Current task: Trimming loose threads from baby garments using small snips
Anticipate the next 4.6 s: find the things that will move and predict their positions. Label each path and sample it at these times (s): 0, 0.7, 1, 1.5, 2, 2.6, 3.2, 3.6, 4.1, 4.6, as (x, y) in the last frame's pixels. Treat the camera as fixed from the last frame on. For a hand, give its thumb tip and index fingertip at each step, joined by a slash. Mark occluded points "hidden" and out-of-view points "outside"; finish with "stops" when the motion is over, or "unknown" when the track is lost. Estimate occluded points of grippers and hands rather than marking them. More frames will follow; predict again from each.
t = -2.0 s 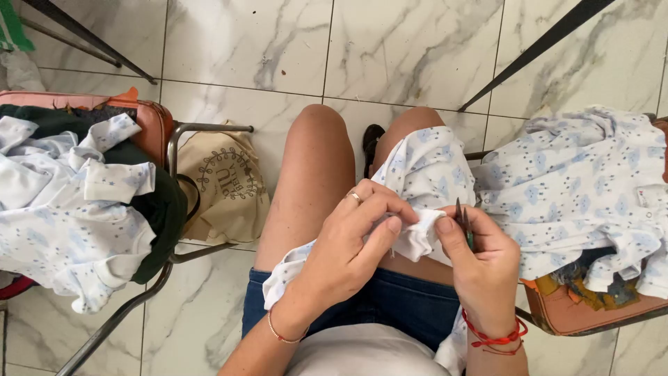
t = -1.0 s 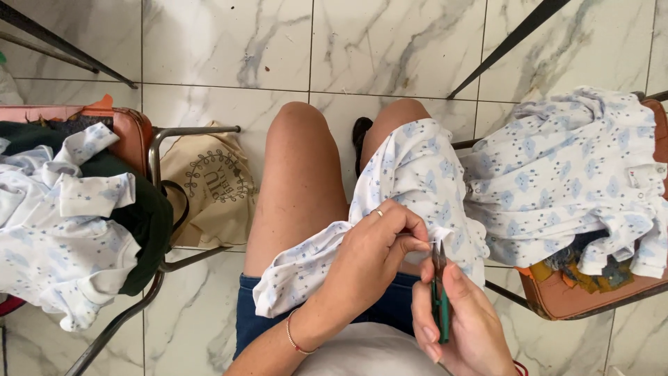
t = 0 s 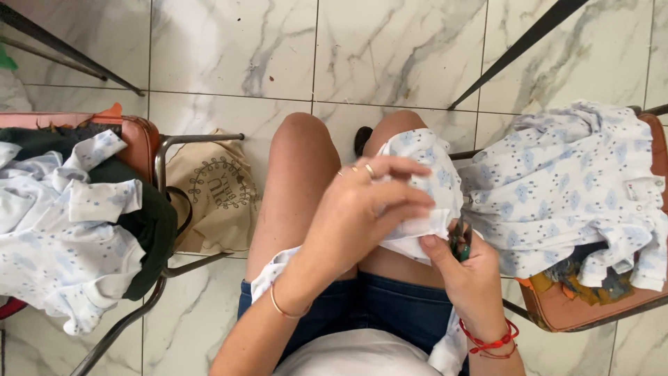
white baby onesie with blue cloud print: (433, 188) (417, 192) (411, 191) (411, 196) (413, 195) (414, 189) (428, 188) (412, 191) (408, 194) (401, 187)
small green-handled thread snips: (460, 241) (455, 248) (471, 305) (436, 296) (430, 292) (456, 263) (465, 250) (454, 235) (454, 242) (441, 208)
left hand: (428, 206)/(427, 205) (405, 220)/(402, 232) (409, 232)/(412, 245) (415, 244)/(413, 259) (413, 239)/(411, 257) (409, 226)/(416, 240) (428, 245)/(423, 202) (384, 219)/(370, 204) (381, 224)/(362, 209) (375, 218)/(357, 211)
right hand: (428, 236)/(429, 230) (426, 242)/(428, 238) (480, 285)/(449, 306) (446, 279)/(420, 300) (436, 276)/(420, 303) (425, 254)/(429, 252) (438, 245)/(443, 235) (430, 224)/(417, 219) (423, 223)/(423, 225) (417, 209)/(404, 184)

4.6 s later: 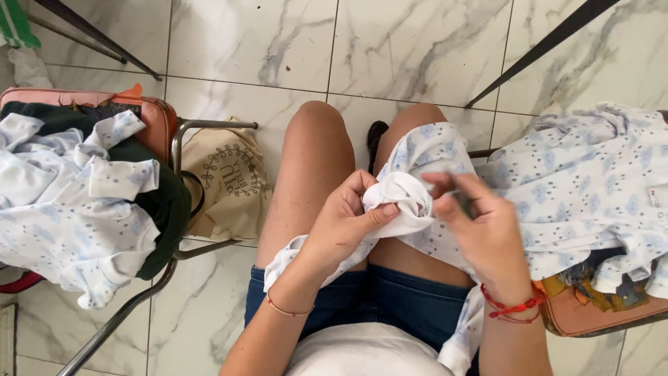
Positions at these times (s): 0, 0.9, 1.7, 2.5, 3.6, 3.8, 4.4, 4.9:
white baby onesie with blue cloud print: (423, 180) (427, 179) (438, 183) (437, 191) (432, 202) (432, 202) (430, 199) (404, 193)
small green-handled thread snips: (462, 203) (480, 202) (453, 235) (482, 228) (469, 271) (450, 273) (467, 268) (365, 247)
left hand: (394, 209)/(376, 202) (391, 216)/(376, 163) (371, 197)/(369, 215) (425, 296)/(383, 253) (403, 269)/(403, 293) (402, 262)/(401, 286) (393, 251)/(402, 262) (266, 248)/(253, 258)
right hand: (438, 201)/(424, 177) (455, 197)/(444, 197) (429, 221)/(425, 229) (453, 228)/(449, 233) (463, 273)/(450, 264) (458, 283)/(455, 298) (476, 272)/(462, 291) (347, 248)/(337, 243)

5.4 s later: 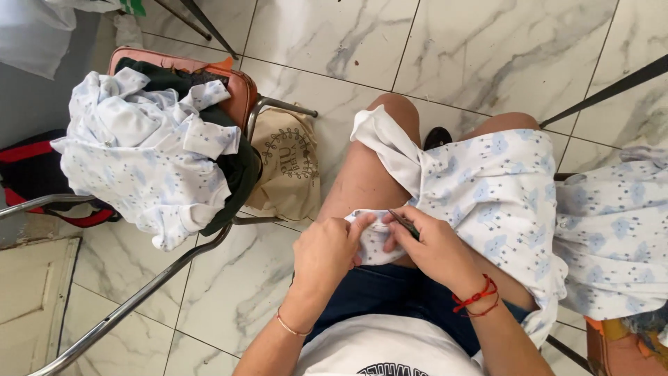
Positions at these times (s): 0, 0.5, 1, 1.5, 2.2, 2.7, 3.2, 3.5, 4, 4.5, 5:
white baby onesie with blue cloud print: (485, 198) (494, 196) (507, 188) (528, 205) (521, 192) (522, 198) (523, 193) (524, 192) stops
small green-handled thread snips: (407, 225) (474, 229) (513, 228) (492, 220) (597, 262) (600, 289) (538, 276) (524, 264) (526, 263) (544, 262) (537, 254)
left hand: (372, 215)/(350, 254) (420, 227)/(414, 214) (410, 208)/(426, 185) (420, 241)/(431, 232) (500, 256)/(469, 255) (497, 248)/(509, 256) (507, 240)/(513, 245) (510, 237)/(511, 245) (505, 233)/(511, 240) (514, 236)/(513, 239) (528, 245)/(525, 250)
right hand: (391, 228)/(383, 223) (432, 228)/(444, 212) (492, 227)/(468, 216) (481, 219)/(468, 239) (570, 246)/(541, 236) (569, 263)/(559, 268) (539, 284)/(527, 266) (520, 273)/(517, 264) (521, 269)/(517, 266) (542, 268)/(525, 265) (530, 262)/(536, 256)

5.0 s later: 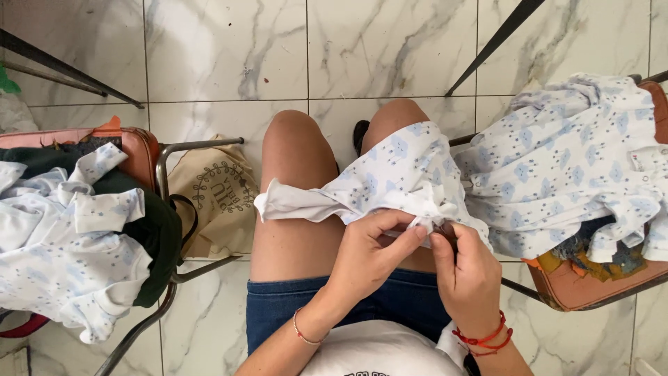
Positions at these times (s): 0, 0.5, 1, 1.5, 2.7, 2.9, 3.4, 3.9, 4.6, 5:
white baby onesie with blue cloud print: (409, 180) (409, 179) (410, 177) (409, 178) (412, 178) (410, 177) (409, 177) (411, 177) (424, 167) (419, 171)
small green-handled thread snips: (444, 230) (447, 226) (444, 221) (446, 223) (445, 221) (443, 222) (466, 228) (506, 223) (510, 225) (456, 258)
left hand: (422, 230)/(423, 234) (425, 226)/(425, 239) (423, 219)/(423, 239) (426, 219)/(409, 248) (425, 218)/(426, 237) (426, 219)/(419, 240) (420, 217)/(416, 240) (419, 217)/(427, 225) (440, 196)/(440, 200) (438, 212)/(436, 211)
right hand: (438, 240)/(445, 231) (445, 234)/(450, 230) (443, 228)/(452, 221) (444, 229)/(455, 225) (443, 228)/(453, 226) (443, 228)/(451, 223) (459, 237)/(463, 226) (475, 211)/(477, 212) (530, 211)/(485, 202) (454, 231)/(432, 254)

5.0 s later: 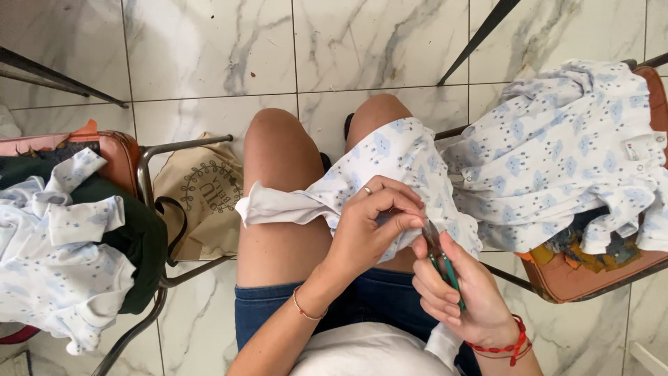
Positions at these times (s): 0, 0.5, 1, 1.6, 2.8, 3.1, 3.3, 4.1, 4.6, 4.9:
white baby onesie with blue cloud print: (402, 172) (401, 175) (401, 179) (399, 176) (393, 174) (394, 174) (395, 173) (404, 191) (389, 194) (394, 189)
small green-handled thread snips: (443, 261) (458, 255) (465, 245) (427, 269) (436, 216) (432, 211) (428, 204) (468, 209) (467, 243) (474, 244)
left hand: (422, 215)/(421, 215) (405, 206)/(402, 211) (416, 242)/(399, 228) (389, 201)/(386, 205) (382, 184)/(386, 188) (386, 187)/(388, 193) (388, 187)/(389, 194) (379, 231)/(365, 238) (408, 265)/(386, 256) (402, 252)/(397, 235)
right hand: (440, 233)/(418, 258) (463, 229)/(441, 256) (435, 237)/(434, 240) (406, 230)/(408, 227) (422, 222)/(436, 219) (417, 215)/(430, 214) (420, 210)/(430, 218) (455, 201)/(417, 199) (429, 231)/(428, 235) (446, 228)/(430, 227)

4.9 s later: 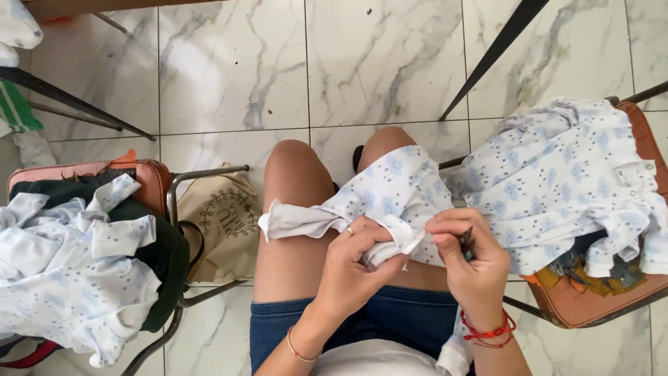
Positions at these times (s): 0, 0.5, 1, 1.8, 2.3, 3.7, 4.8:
small green-handled thread snips: (467, 244) (463, 253) (443, 249) (429, 254) (452, 247) (463, 240) (412, 260)
left hand: (405, 255)/(400, 239) (384, 242)/(373, 228) (402, 247)/(399, 222) (389, 241)/(394, 228) (391, 243)/(391, 225) (367, 238)/(375, 230) (365, 231)/(373, 242)
right hand: (441, 230)/(429, 231) (441, 243)/(435, 250) (433, 257)/(425, 235) (417, 261)/(430, 265) (440, 251)/(438, 253) (466, 243)/(446, 233) (402, 270)/(416, 292)

